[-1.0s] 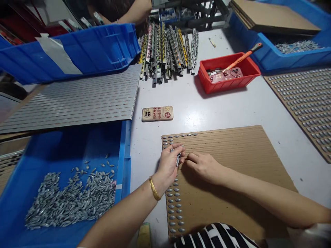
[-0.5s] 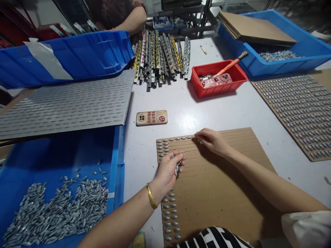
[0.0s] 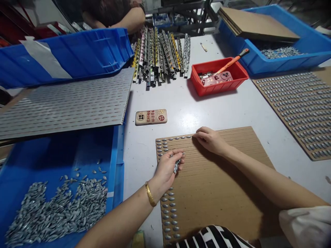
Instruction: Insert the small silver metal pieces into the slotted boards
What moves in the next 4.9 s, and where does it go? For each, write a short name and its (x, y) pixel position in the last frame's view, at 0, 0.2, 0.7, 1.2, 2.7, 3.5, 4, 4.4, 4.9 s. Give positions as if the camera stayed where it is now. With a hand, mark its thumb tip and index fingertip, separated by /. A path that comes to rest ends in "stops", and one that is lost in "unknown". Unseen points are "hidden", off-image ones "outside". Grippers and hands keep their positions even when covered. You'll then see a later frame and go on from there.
handful of small silver metal pieces: (176, 166) (175, 165) (176, 162) (179, 164) (206, 169) (208, 160) (209, 159) (202, 159) (207, 158)
small oval silver metal piece: hidden hidden (186, 154) (200, 135) (199, 134) (203, 133) stops
small oval silver metal piece: hidden hidden hidden hidden hidden hidden (209, 147) (206, 133) (205, 133)
left hand: (183, 155)/(183, 152) (185, 155)/(182, 152) (187, 155)/(183, 153) (183, 154)/(183, 152) (208, 157)/(205, 157) (208, 148)/(209, 148) (207, 149)/(209, 147) (203, 148)/(205, 147) (208, 146)/(209, 144)
right hand: (198, 136)/(194, 138) (198, 136)/(193, 138) (190, 157)/(185, 156) (203, 136)/(201, 136) (201, 134)/(198, 135) (212, 148)/(207, 150) (216, 150)/(208, 149) (212, 134)/(207, 135) (212, 136)/(205, 136)

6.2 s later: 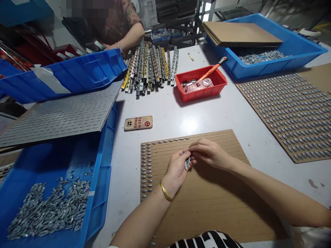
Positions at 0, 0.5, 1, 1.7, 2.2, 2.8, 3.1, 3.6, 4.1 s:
small oval silver metal piece: (189, 149) (192, 138) (191, 137) (191, 136) (191, 136) (193, 136) stops
small oval silver metal piece: hidden hidden hidden hidden hidden (193, 150) (198, 141) (199, 135) (198, 136)
right hand: (195, 154)/(189, 152) (195, 138)/(193, 140) (193, 136)/(192, 138) (193, 136)/(192, 138) (192, 136)/(193, 138) (195, 151)/(191, 149) (201, 143)/(199, 142) (202, 137)/(197, 139) (202, 136)/(198, 139)

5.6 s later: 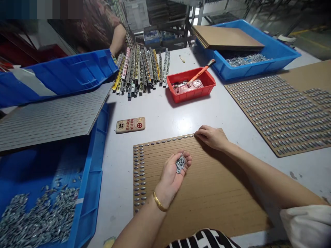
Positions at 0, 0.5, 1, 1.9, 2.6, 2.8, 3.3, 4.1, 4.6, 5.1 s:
handful of small silver metal pieces: (180, 164) (183, 164) (184, 161) (185, 163) (187, 162) (187, 162) (189, 160) (189, 163) (189, 161) (192, 160)
small oval silver metal piece: hidden hidden (185, 153) (202, 134) stops
small oval silver metal piece: hidden hidden hidden hidden hidden (193, 150) (204, 138) (207, 132) stops
small oval silver metal piece: hidden hidden hidden hidden hidden hidden hidden hidden (197, 154) (207, 140)
left hand: (182, 154)/(183, 152) (186, 152)/(185, 153) (184, 150)/(187, 151) (189, 150)/(189, 152) (192, 153)/(189, 151) (192, 152)/(190, 151) (191, 152)/(194, 150) (193, 154)/(193, 151) (198, 155)/(194, 154) (195, 154)/(195, 150)
right hand: (198, 135)/(195, 137) (196, 142)/(193, 140) (192, 155)/(184, 154) (205, 134)/(202, 136) (204, 135)/(199, 135) (200, 149)/(195, 146) (208, 141)/(204, 140) (210, 132)/(205, 135) (201, 154)/(198, 155) (210, 142)/(207, 142)

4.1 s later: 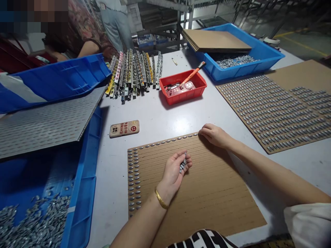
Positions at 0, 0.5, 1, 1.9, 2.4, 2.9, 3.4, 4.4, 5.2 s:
small oval silver metal piece: hidden (190, 156) (200, 141) (204, 131) (204, 131) (203, 131) (203, 130) hidden (204, 131)
right hand: (202, 133)/(199, 136) (193, 155)/(191, 156) (202, 143)/(200, 143) (206, 131)/(203, 134) (206, 131)/(203, 134) (202, 133)/(200, 134) (205, 132)/(201, 131) (202, 133)/(199, 132) (205, 131)/(203, 133)

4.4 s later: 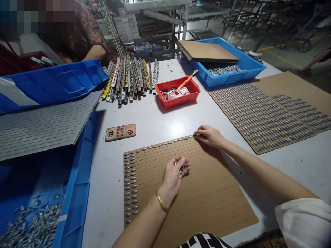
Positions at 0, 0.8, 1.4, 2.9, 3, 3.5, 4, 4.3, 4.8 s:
handful of small silver metal pieces: (182, 167) (182, 167) (182, 167) (191, 165) stops
left hand: (185, 159)/(184, 160) (186, 159)/(184, 159) (185, 158)/(183, 159) (193, 158)/(192, 155) stops
right hand: (197, 136)/(195, 136) (201, 134)/(198, 136) (202, 132)/(199, 132) (205, 132)/(205, 132) (205, 131)/(205, 132) (206, 132)/(206, 133) (209, 127)/(208, 129) (203, 133)/(201, 132) (202, 134)/(200, 135)

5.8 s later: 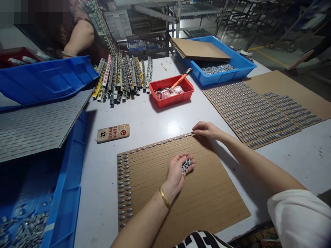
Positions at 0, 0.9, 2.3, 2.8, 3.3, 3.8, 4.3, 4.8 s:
handful of small silver metal pieces: (186, 165) (186, 166) (186, 167) (179, 173) (160, 193) (152, 204) (132, 220) (116, 193)
small oval silver metal piece: hidden hidden hidden hidden hidden hidden (136, 204) (131, 169)
left hand: (187, 157)/(187, 156) (186, 158)/(187, 156) (186, 159)/(186, 156) (181, 164)/(180, 161) (160, 182)/(161, 179) (155, 195)/(154, 186) (137, 205)/(138, 196) (116, 185)/(118, 178)
right hand: (194, 132)/(192, 131) (191, 135)/(189, 133) (185, 137)/(184, 138) (185, 137)/(184, 137) (191, 129)/(187, 127) (185, 172)/(180, 166) (136, 204)/(138, 204) (134, 169)/(133, 170)

